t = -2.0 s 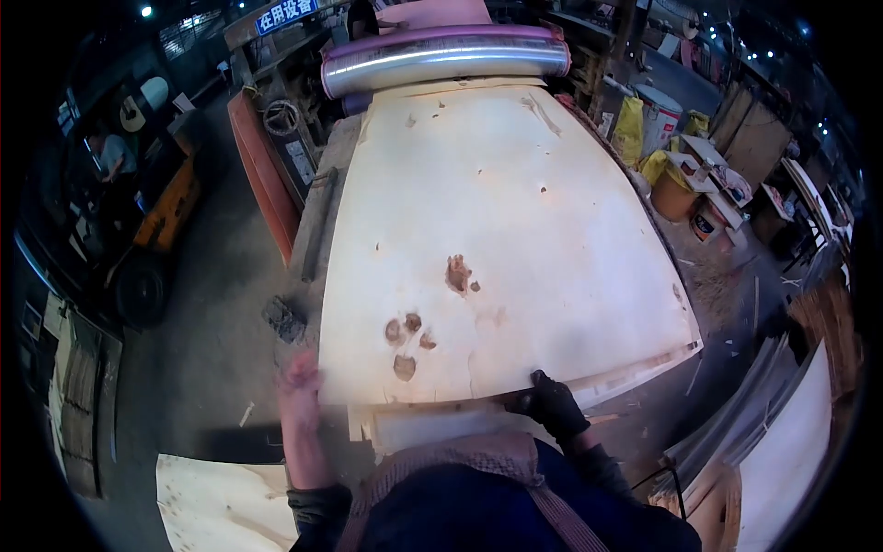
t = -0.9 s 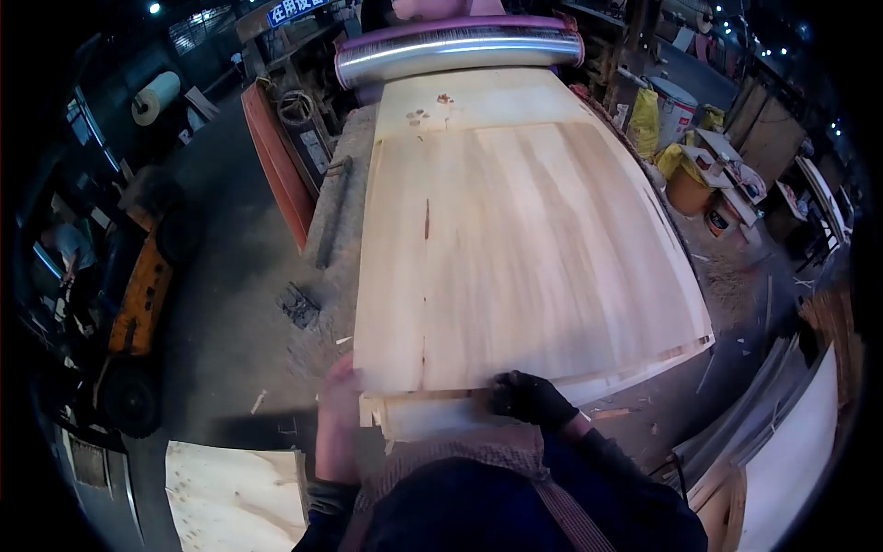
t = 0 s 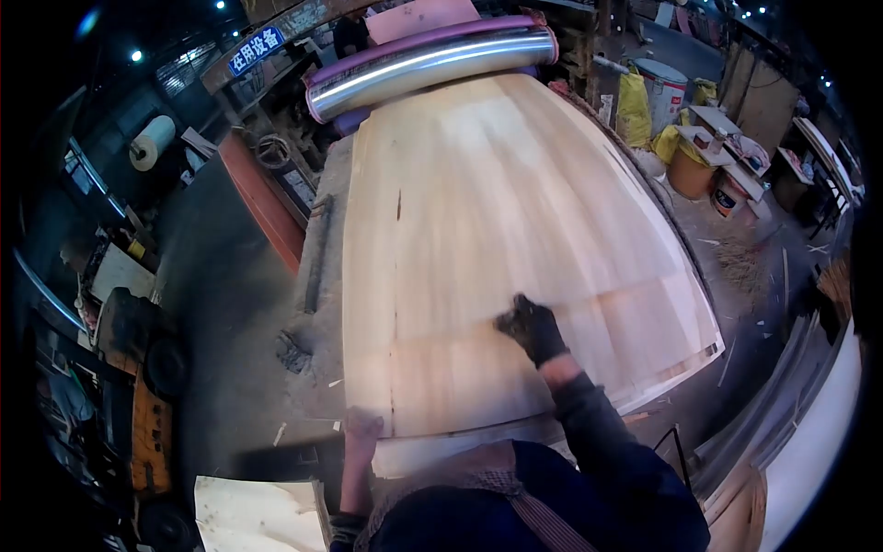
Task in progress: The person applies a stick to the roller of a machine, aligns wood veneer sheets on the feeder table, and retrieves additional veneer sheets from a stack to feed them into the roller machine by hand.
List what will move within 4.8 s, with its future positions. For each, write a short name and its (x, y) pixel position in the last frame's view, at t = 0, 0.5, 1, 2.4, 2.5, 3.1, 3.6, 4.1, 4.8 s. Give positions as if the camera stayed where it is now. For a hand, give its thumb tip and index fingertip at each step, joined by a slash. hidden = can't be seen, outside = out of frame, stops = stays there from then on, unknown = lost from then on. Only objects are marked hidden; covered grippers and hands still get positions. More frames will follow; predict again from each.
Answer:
brown-streaked veneer sheet: (497, 196) (457, 140) (457, 140) hidden hidden hidden hidden hidden hidden
brown-streaked veneer sheet: (510, 375) (499, 299) (457, 278) (399, 132) (399, 132) hidden hidden hidden hidden
tan veneer sheet with small knots: hidden hidden hidden (466, 286) (454, 282) (470, 221) (452, 149) (452, 149) hidden
whitish veneer sheet with a split: hidden hidden hidden hidden hidden (473, 395) (495, 302) (439, 287) (471, 198)
left hand: (380, 422)/(354, 406) (357, 423)/(354, 407) (317, 418)/(310, 395) (333, 421)/(331, 405) (320, 417)/(316, 399) (363, 418)/(349, 404) (370, 420)/(362, 408) (330, 410)/(324, 397) (376, 420)/(356, 406)
right hand: (513, 303)/(509, 313) (480, 371)/(466, 363) (541, 407)/(528, 417) (500, 415)/(484, 414) (510, 416)/(495, 422) (509, 333)/(502, 348) (484, 329)/(474, 322) (514, 413)/(492, 425) (506, 296)/(500, 308)

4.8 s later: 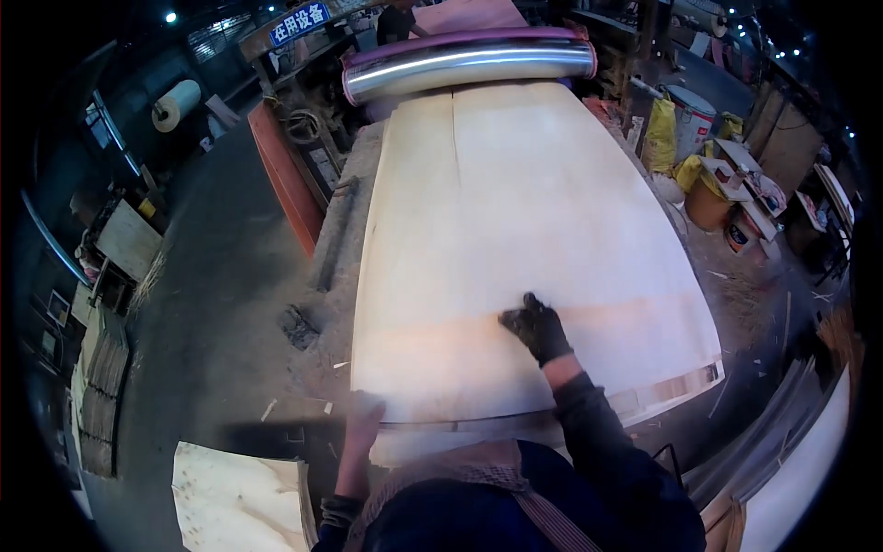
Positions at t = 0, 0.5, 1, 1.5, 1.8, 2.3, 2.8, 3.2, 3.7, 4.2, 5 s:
whitish veneer sheet with a split: (508, 196) (489, 136) (489, 136) hidden hidden hidden hidden hidden hidden hidden hidden
pale veneer sheet with a brown zigzag mark: (504, 370) (524, 286) (517, 242) (518, 239) (515, 236) (509, 231) (512, 233) (505, 234) (514, 248) (511, 240) (490, 238)
left hand: (380, 405)/(360, 389) (376, 401)/(364, 394) (377, 402)/(363, 390) (383, 405)/(364, 386) (400, 407)/(377, 388) (398, 405)/(371, 392) (374, 405)/(366, 395) (338, 398)/(331, 383) (350, 409)/(337, 395) (501, 387)/(486, 366) (642, 339)/(632, 321)
right hand: (528, 297)/(520, 308) (494, 359)/(483, 348) (509, 439)/(492, 439) (546, 483)/(534, 471) (582, 504)/(572, 493) (610, 432)/(593, 429) (562, 406)/(546, 413) (567, 404)/(549, 415) (556, 442)/(551, 442) (688, 390)/(680, 404) (766, 354)/(758, 353)

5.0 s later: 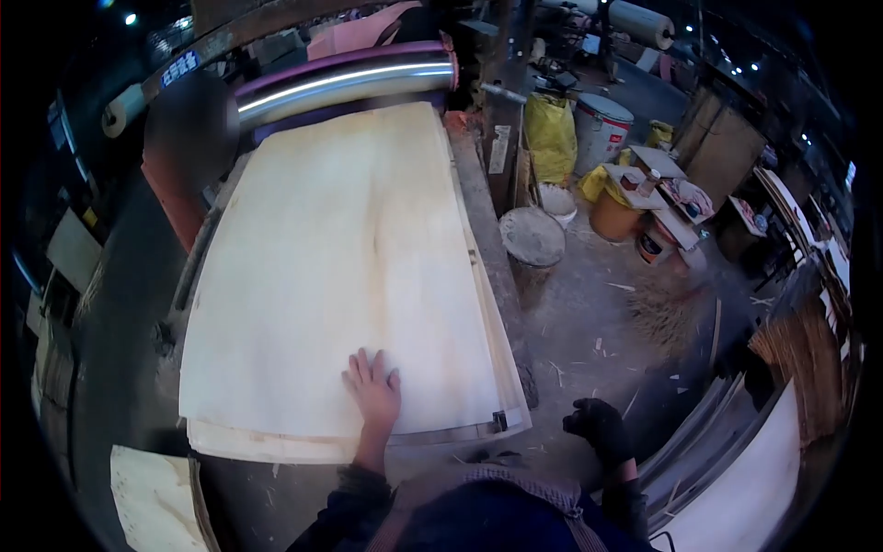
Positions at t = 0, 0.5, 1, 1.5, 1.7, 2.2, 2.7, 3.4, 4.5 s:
long dark stick with scraper tip: (505, 283) (505, 283) (505, 283) (507, 180) (499, 175) (495, 175) (561, 168) (451, 88) (257, 83)
left hand: (395, 374)/(379, 354) (398, 369)/(381, 354) (419, 356)/(387, 355) (424, 358)/(402, 364) (444, 314)/(424, 320) (481, 282)/(463, 282) (578, 345)/(560, 350) (565, 322)/(557, 329) (437, 247)/(392, 164)
right hand: (585, 410)/(577, 406) (573, 323)/(564, 327) (549, 288)/(544, 287) (492, 210)/(495, 211) (481, 205)/(480, 201) (486, 198)/(482, 202) (512, 176)/(521, 179) (457, 4)/(452, 10) (313, 6)/(321, 12)

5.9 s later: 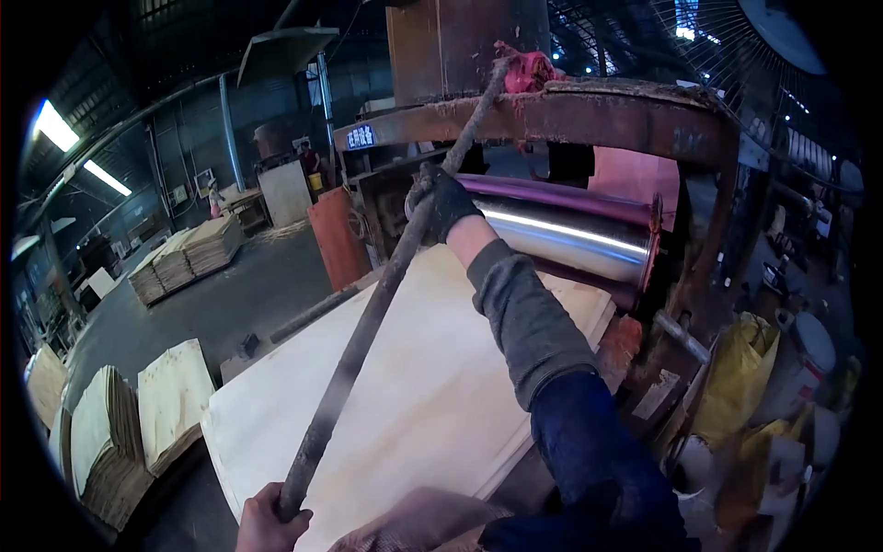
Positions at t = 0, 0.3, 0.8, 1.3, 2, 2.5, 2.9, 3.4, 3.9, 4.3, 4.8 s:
long dark stick with scraper tip: (403, 255) (381, 254) (396, 279) (394, 284) (442, 276) (452, 292) (447, 294) (449, 298) (487, 289) (503, 278) (507, 270)
left hand: (307, 516)/(295, 503) (260, 542)/(251, 523) outside/(290, 548) outside (342, 547)/(340, 532) outside outside outside outside outside unknown
right hand: (425, 166)/(429, 175) (408, 163)/(414, 175) (419, 168)/(422, 182) (420, 172)/(423, 184) (455, 178)/(460, 191) (457, 189)/(468, 196) (457, 157)/(461, 163) (480, 173)/(475, 182) (509, 172)/(499, 182) (512, 149)/(506, 161) unknown

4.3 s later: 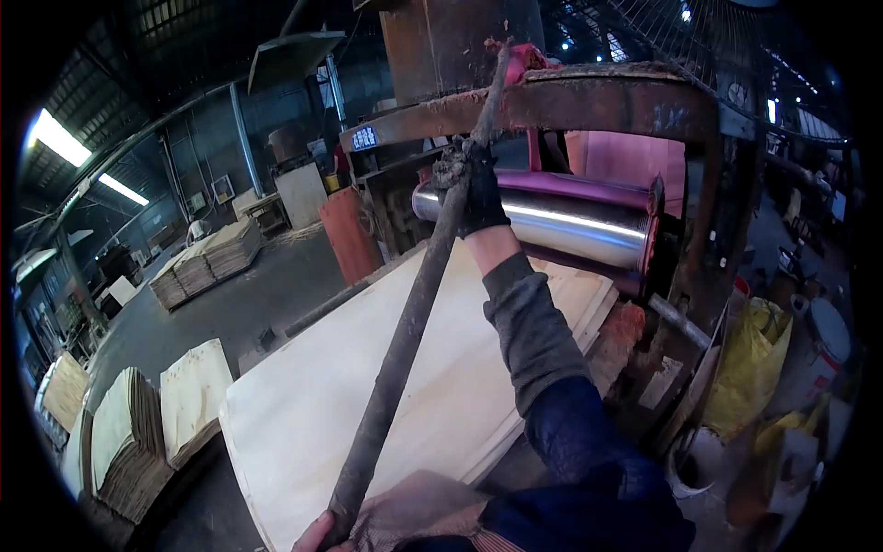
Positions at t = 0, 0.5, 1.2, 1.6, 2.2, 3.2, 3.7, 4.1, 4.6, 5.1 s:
long dark stick with scraper tip: (437, 255) (418, 244) (369, 217) (364, 153) (350, 155) (442, 255) (410, 337) (477, 411) (491, 426) (480, 522)

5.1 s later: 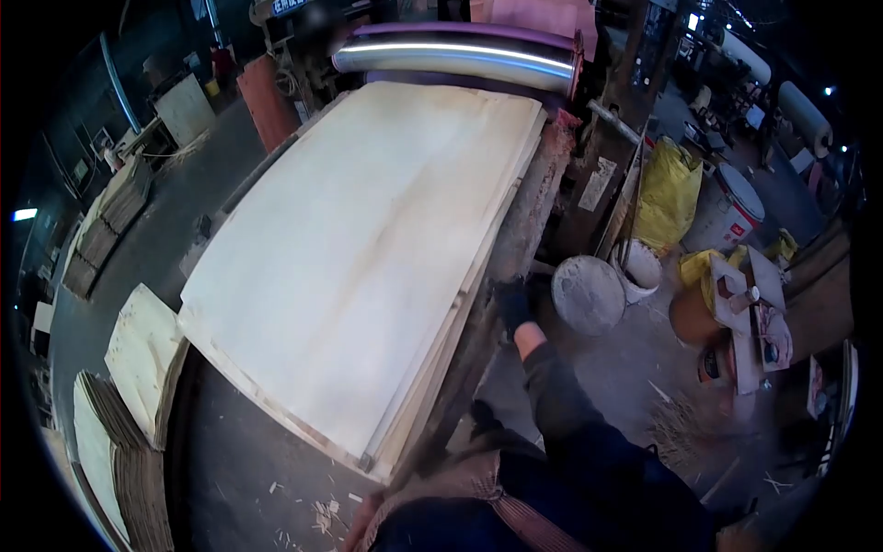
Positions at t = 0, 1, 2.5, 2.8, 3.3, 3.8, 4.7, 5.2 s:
pale veneer sheet with a brown zigzag mark: (366, 235) (366, 235) (290, 227) (258, 223) (237, 218) (272, 172) (199, 128) hidden
pale veneer sheet with round knots: hidden hidden hidden hidden hidden (271, 311) (208, 226) (277, 184)
left hand: (396, 503)/(385, 496) (320, 528)/(321, 518) (189, 294)/(191, 285) (184, 284)/(189, 280) (191, 289)/(196, 283) (193, 293)/(193, 279) (154, 265)/(158, 255) (193, 290)/(195, 281)
right hand: (491, 294)/(486, 288) (358, 417)/(360, 392) (253, 363)/(248, 359) (225, 358)/(223, 359) (215, 337)/(214, 343) (278, 252)/(278, 252) (206, 339)/(208, 344) (263, 261)/(262, 262)

